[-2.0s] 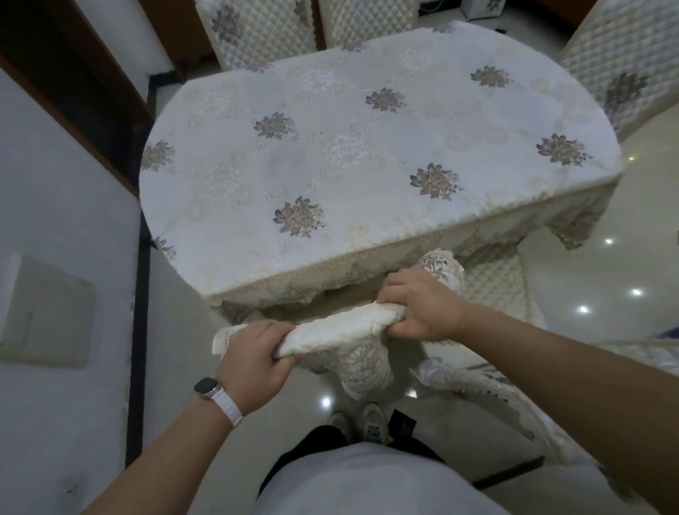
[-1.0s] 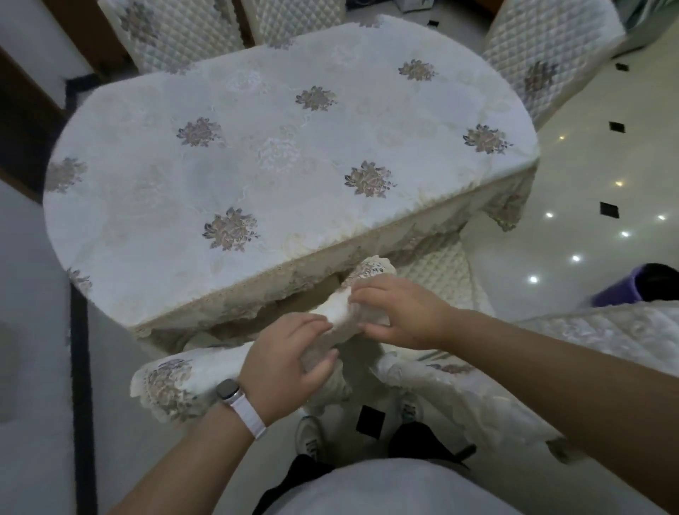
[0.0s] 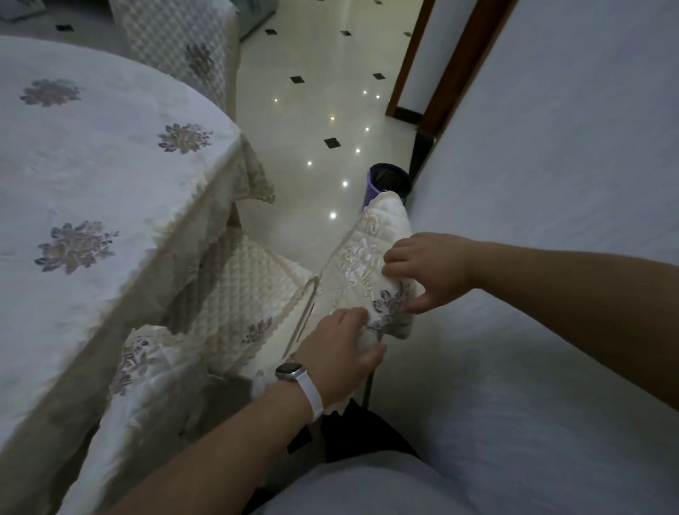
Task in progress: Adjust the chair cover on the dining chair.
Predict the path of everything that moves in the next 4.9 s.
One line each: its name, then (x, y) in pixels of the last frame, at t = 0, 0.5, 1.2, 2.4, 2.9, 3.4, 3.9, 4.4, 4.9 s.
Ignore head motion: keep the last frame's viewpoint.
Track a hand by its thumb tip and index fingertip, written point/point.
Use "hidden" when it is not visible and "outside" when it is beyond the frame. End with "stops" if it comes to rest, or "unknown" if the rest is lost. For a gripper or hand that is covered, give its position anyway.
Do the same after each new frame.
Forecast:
dining chair with cream quilted cover: (350, 292) (365, 271) (359, 232) (312, 140) (322, 147) (332, 154) (315, 169) (305, 189) (299, 205)
left hand: (387, 343)/(370, 312) (382, 333)/(370, 295) (358, 313)/(348, 277) (308, 248)/(295, 216) (316, 252)/(305, 223) (322, 257)/(311, 224) (308, 266)/(284, 243) (289, 288)/(278, 271) (281, 307)/(274, 290)
right hand: (400, 307)/(393, 275) (408, 299)/(384, 274) (380, 266)/(362, 247) (329, 203)/(313, 190) (334, 206)/(319, 195) (335, 209)/(324, 195) (330, 216)/(324, 200) (324, 228)/(318, 211) (319, 242)/(313, 222)

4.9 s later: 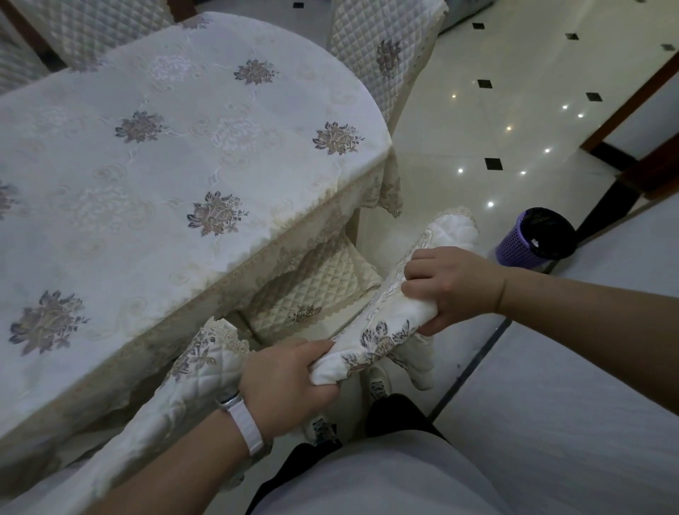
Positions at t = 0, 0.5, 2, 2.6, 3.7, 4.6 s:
dining chair with cream quilted cover: (138, 430) (138, 430) (138, 430) (138, 430) (58, 504) (64, 511)
dining chair with cream quilted cover: (390, 313) (395, 295) (379, 276) (372, 268) (358, 276) (357, 274)
left hand: (336, 378)/(338, 352) (347, 353)/(351, 323) (335, 325)/(343, 300) (329, 313)/(337, 290) (233, 363)/(214, 333) (175, 390)/(176, 358)
right hand: (412, 319)/(416, 291) (412, 290)/(417, 264) (394, 275)/(401, 251) (386, 267)/(393, 244) (334, 320)/(329, 299) (292, 333)/(292, 313)

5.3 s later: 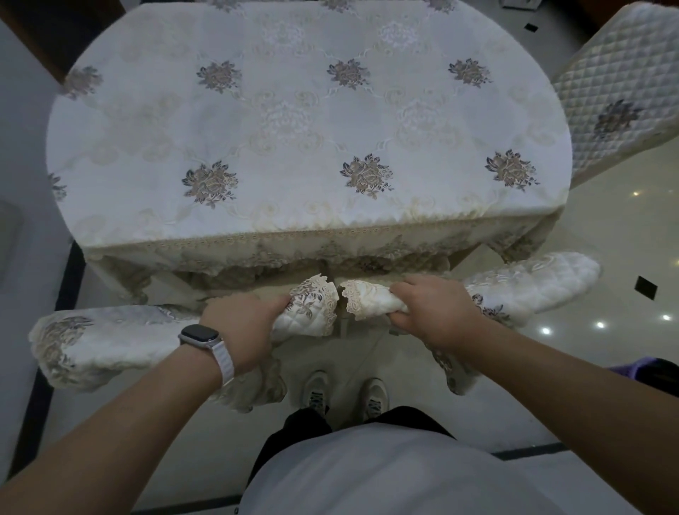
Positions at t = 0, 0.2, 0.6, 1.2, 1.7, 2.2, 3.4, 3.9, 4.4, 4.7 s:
dining chair with cream quilted cover: (175, 338) (173, 347) (175, 344) (180, 339) (182, 342) (196, 341) (195, 343) (177, 329) stops
dining chair with cream quilted cover: (472, 299) (473, 297) (472, 297) (481, 295) (481, 295) (472, 298) (466, 302) (455, 302) stops
left hand: (273, 318)/(293, 286) (272, 330)/(290, 298) (275, 324)/(289, 296) (272, 320)/(289, 294) (274, 326)/(291, 300) (348, 300)/(339, 293) (347, 306)/(343, 289) (390, 293)/(397, 257) (482, 283)/(484, 251) (584, 273)/(574, 245)
right hand: (389, 312)/(403, 305) (382, 311)/(397, 301) (387, 312)/(384, 290) (386, 311)/(392, 294) (389, 311)/(394, 297) (362, 310)/(367, 287) (368, 314)/(373, 289) (425, 300)/(437, 275) (515, 290)/(529, 266) (613, 276)/(618, 254)

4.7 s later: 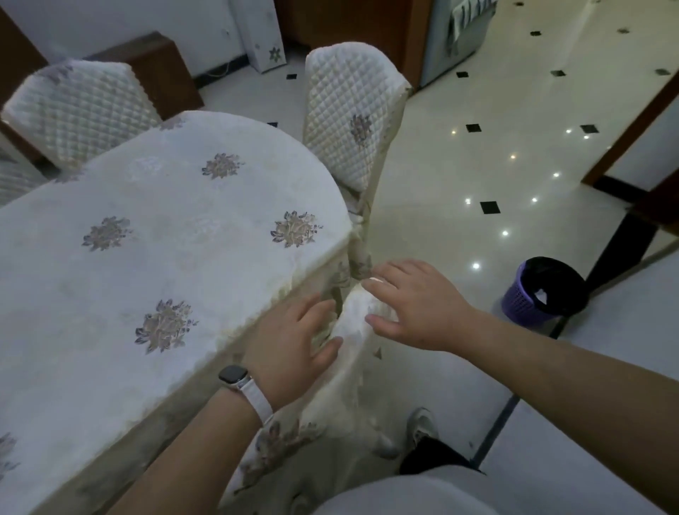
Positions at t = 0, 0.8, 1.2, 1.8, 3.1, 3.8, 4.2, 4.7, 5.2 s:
dining chair with cream quilted cover: (352, 115) (352, 115) (352, 115) (352, 115) (352, 115) (352, 115) (352, 115) (352, 115) (340, 106)
left hand: (339, 339)/(329, 308) (428, 196)/(416, 182) (425, 138)/(416, 130) (464, 79)/(455, 76) (433, 101)/(407, 106) (424, 56)/(406, 66) (414, 45)/(397, 54) (378, 41)/(360, 51) (373, 46)/(353, 50)
right hand: (370, 316)/(369, 286) (455, 195)/(449, 181) (451, 129)/(448, 116) (492, 69)/(491, 62) (425, 76)/(398, 78) (415, 40)/(397, 44) (404, 28)/(386, 33) (370, 36)/(354, 36) (356, 47)/(346, 53)

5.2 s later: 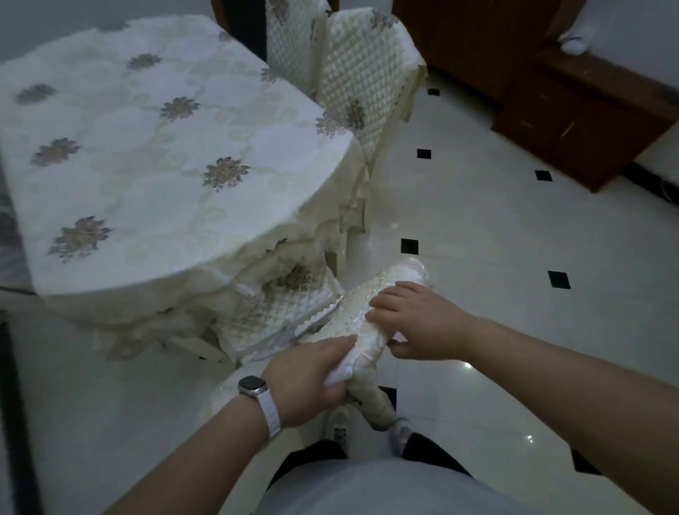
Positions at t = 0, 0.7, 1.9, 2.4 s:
dining chair with cream quilted cover: (355, 329) (329, 359) stops
left hand: (354, 378)/(358, 332) (319, 397)/(309, 374) (330, 411)/(313, 387) (340, 413)/(322, 380)
right hand: (391, 346)/(372, 320) (393, 336)/(380, 321) (399, 345)/(387, 333) (406, 349)/(385, 329)

